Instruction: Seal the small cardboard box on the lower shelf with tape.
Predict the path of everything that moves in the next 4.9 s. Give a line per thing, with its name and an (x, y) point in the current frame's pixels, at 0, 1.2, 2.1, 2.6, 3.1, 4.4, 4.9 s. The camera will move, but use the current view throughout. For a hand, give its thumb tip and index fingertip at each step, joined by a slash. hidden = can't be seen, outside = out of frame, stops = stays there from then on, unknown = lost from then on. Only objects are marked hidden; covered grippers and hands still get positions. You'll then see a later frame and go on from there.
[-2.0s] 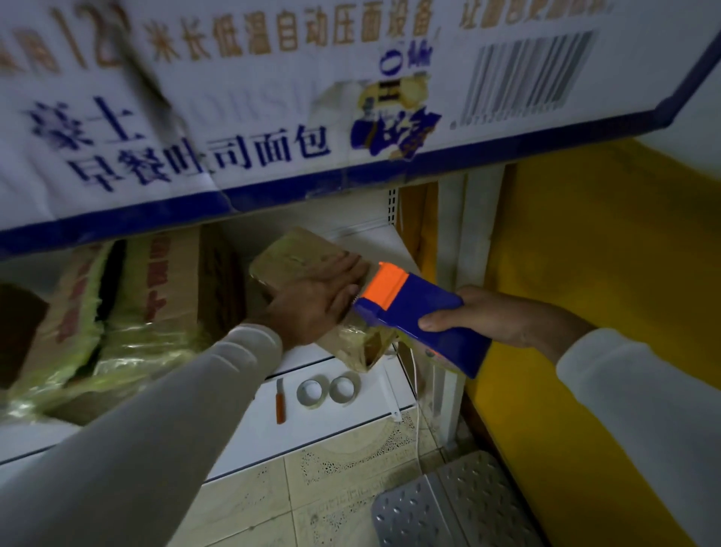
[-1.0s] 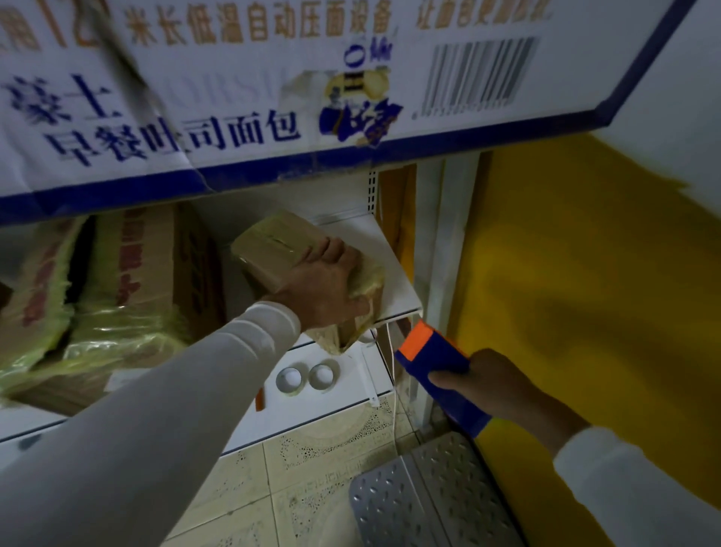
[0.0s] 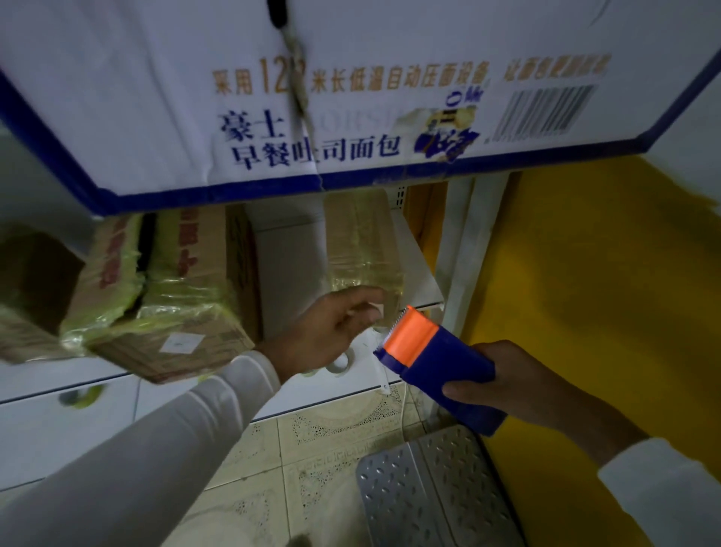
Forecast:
blue and orange tape dispenser: (439, 367) (469, 288) (450, 290) (436, 311) (479, 325) (446, 331) (484, 339)
small taped cardboard box: (363, 250) (363, 250) (365, 249) (351, 255) (351, 256) (357, 270) (352, 264)
left hand: (376, 312)/(391, 294) (314, 275)/(318, 292) (340, 276)/(346, 257) (371, 309)/(378, 249) (372, 306)/(378, 252) (319, 282)/(342, 237) (354, 287)/(389, 264)
right hand: (441, 388)/(447, 384) (460, 307)/(485, 305) (443, 302)/(453, 300) (426, 325)/(442, 326) (468, 332)/(491, 337) (440, 336)/(460, 350) (476, 345)/(496, 360)

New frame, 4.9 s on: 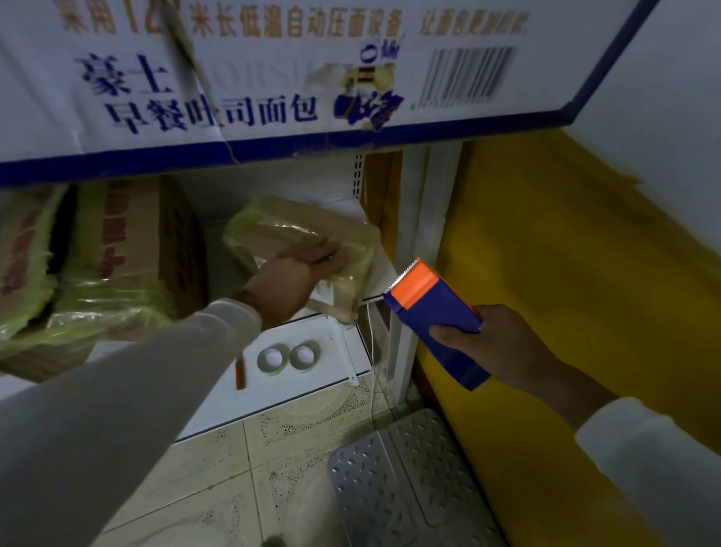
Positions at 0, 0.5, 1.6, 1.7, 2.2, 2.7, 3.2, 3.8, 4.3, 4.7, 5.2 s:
blue and orange tape dispenser: (438, 321) (409, 334) (373, 340) (385, 320) (432, 288) (422, 289) (405, 294) (433, 301) (440, 321) (415, 324) (413, 331)
small taped cardboard box: (304, 255) (328, 254) (324, 248) (324, 248) (324, 248) (330, 246) (325, 243) (318, 244) (315, 243) stops
left hand: (309, 279)/(343, 253) (309, 284)/(321, 250) (306, 304)/(315, 312) (288, 289)/(292, 296) (273, 279)/(280, 284) (307, 273)/(311, 247) (339, 279)/(349, 228) (331, 279)/(345, 243) (347, 285)/(345, 246) (358, 272)/(344, 222) (351, 272)/(332, 219)
right hand: (431, 329)/(450, 342) (406, 345)/(429, 351) (374, 355)/(388, 354) (387, 335)/(403, 335) (427, 297)/(456, 300) (416, 300)/(428, 300) (399, 305)/(417, 305) (421, 308)/(442, 310) (427, 320)/(456, 328) (406, 328)/(422, 341) (408, 335)/(429, 347)

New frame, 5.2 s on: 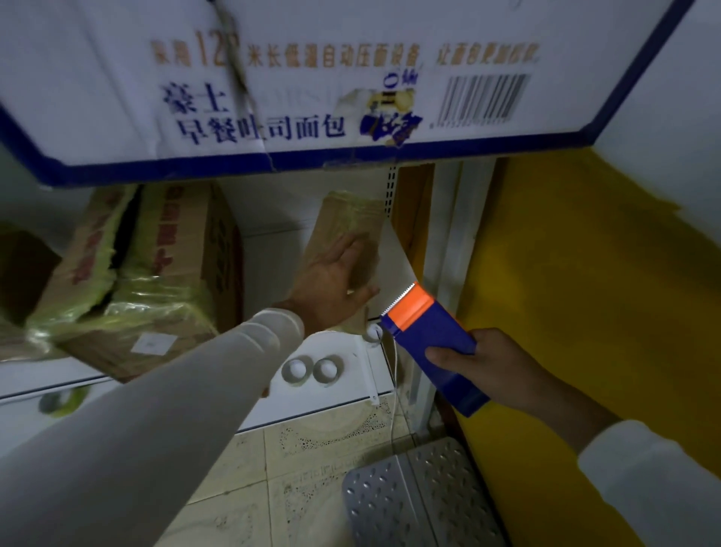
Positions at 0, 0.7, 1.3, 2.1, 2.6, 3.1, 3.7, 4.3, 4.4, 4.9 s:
blue and orange tape dispenser: (435, 346) (250, 367) (181, 395) (126, 378) (30, 374) outside outside outside outside outside
cardboard box with red lettering: (141, 280) (117, 273) (92, 284) (111, 292) (60, 305) (41, 305) (54, 296) stops
left hand: (377, 285)/(362, 233) (139, 331)/(131, 269) (46, 314)/(92, 269) outside/(48, 280) outside outside outside outside outside outside
right hand: (430, 350)/(450, 363) (236, 371)/(250, 377) (164, 404)/(180, 415) (71, 383)/(151, 394) outside/(61, 395) outside/(4, 402) outside outside outside outside

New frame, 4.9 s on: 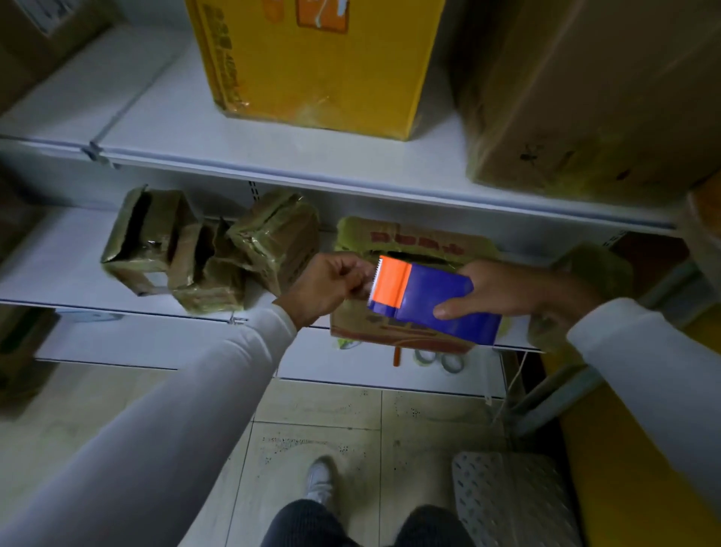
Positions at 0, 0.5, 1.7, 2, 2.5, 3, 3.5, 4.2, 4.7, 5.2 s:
blue and orange tape dispenser: (433, 299) (476, 276) (442, 259) (439, 265) (441, 269) (410, 280) (509, 302) (500, 310) (535, 327) (503, 319)
cardboard box with red lettering: (415, 282) (415, 282) (415, 282) (415, 282) (419, 288) (390, 300) (387, 301) (381, 294) (386, 287) (371, 264)
left hand: (359, 272)/(373, 274) (323, 245)/(331, 252) (336, 242)/(329, 257) (341, 243)/(326, 247) (358, 256)/(341, 265) (347, 260)/(342, 245) (355, 253)/(347, 236) (423, 271)/(412, 247) (431, 263)/(420, 238) (451, 283)/(444, 252)
right hand: (436, 311)/(443, 313) (471, 289)/(482, 286) (432, 267)/(441, 259) (428, 273)/(449, 267) (431, 277)/(444, 272) (394, 285)/(411, 277) (504, 311)/(506, 308) (500, 316)/(498, 321) (536, 334)/(534, 343) (498, 322)/(499, 330)

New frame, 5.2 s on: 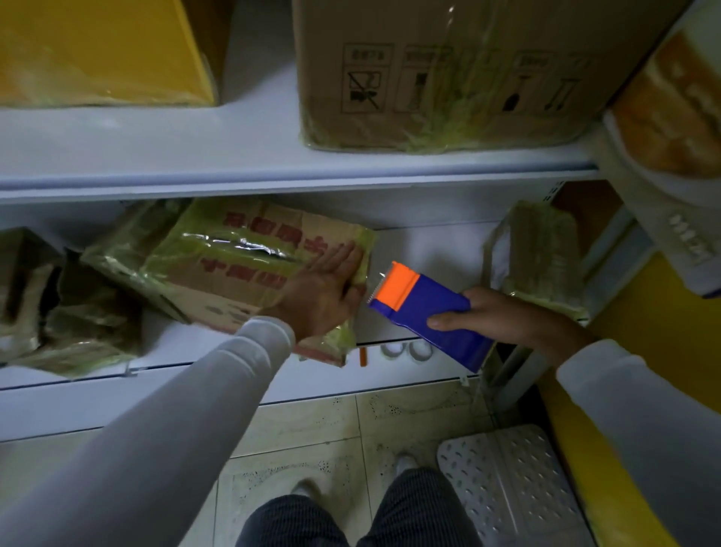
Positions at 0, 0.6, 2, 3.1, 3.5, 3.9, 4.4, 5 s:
blue and orange tape dispenser: (431, 314) (416, 332) (471, 438) (386, 397) (436, 354) (428, 349) (424, 338) (381, 342)
cardboard box with red lettering: (261, 276) (264, 274) (334, 288) (325, 278) (325, 278) (325, 278) (331, 272) (310, 273)
left hand: (361, 282)/(355, 244) (359, 282)/(359, 241) (357, 351)/(387, 306) (305, 369)/(316, 376) (232, 346)/(243, 352) (254, 352)/(265, 353) (291, 338)/(289, 312) (303, 329)/(309, 286)
right hand: (424, 319)/(431, 326) (396, 330)/(419, 325) (461, 439)/(506, 464) (389, 415)/(394, 403) (430, 366)/(450, 366) (419, 354)/(455, 350) (412, 343)/(454, 338) (372, 349)/(393, 349)

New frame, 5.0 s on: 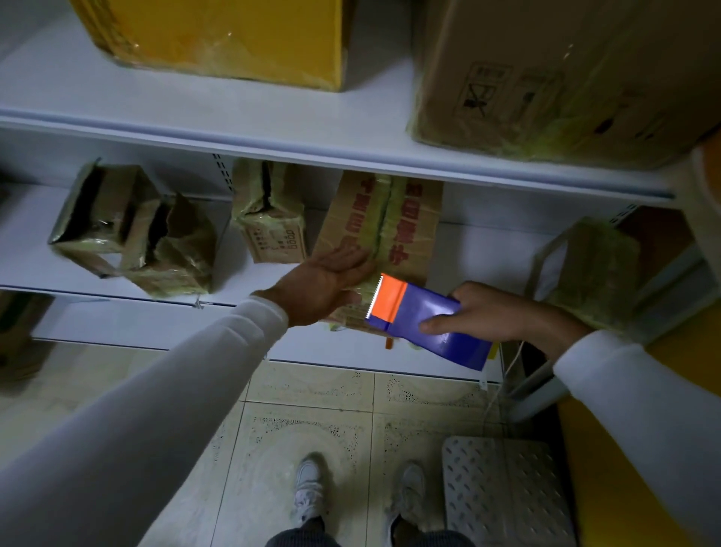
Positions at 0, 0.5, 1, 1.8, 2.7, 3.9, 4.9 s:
blue and orange tape dispenser: (428, 320) (522, 342) (478, 337) (484, 361) (539, 408) (478, 389) (455, 354)
cardboard box with red lettering: (375, 248) (379, 250) (385, 248) (380, 247) (410, 268) (415, 265) (406, 265)
left hand: (359, 295)/(369, 260) (357, 292)/(369, 261) (424, 312)/(422, 260) (426, 302)/(411, 259) (415, 300)/(428, 255) (378, 304)/(393, 272) (310, 300)/(318, 308)
right hand: (419, 324)/(437, 328) (513, 347)/(533, 355) (464, 337)/(481, 342) (472, 357)/(490, 372) (525, 402)/(554, 431) (472, 388)/(482, 399) (448, 368)/(463, 365)

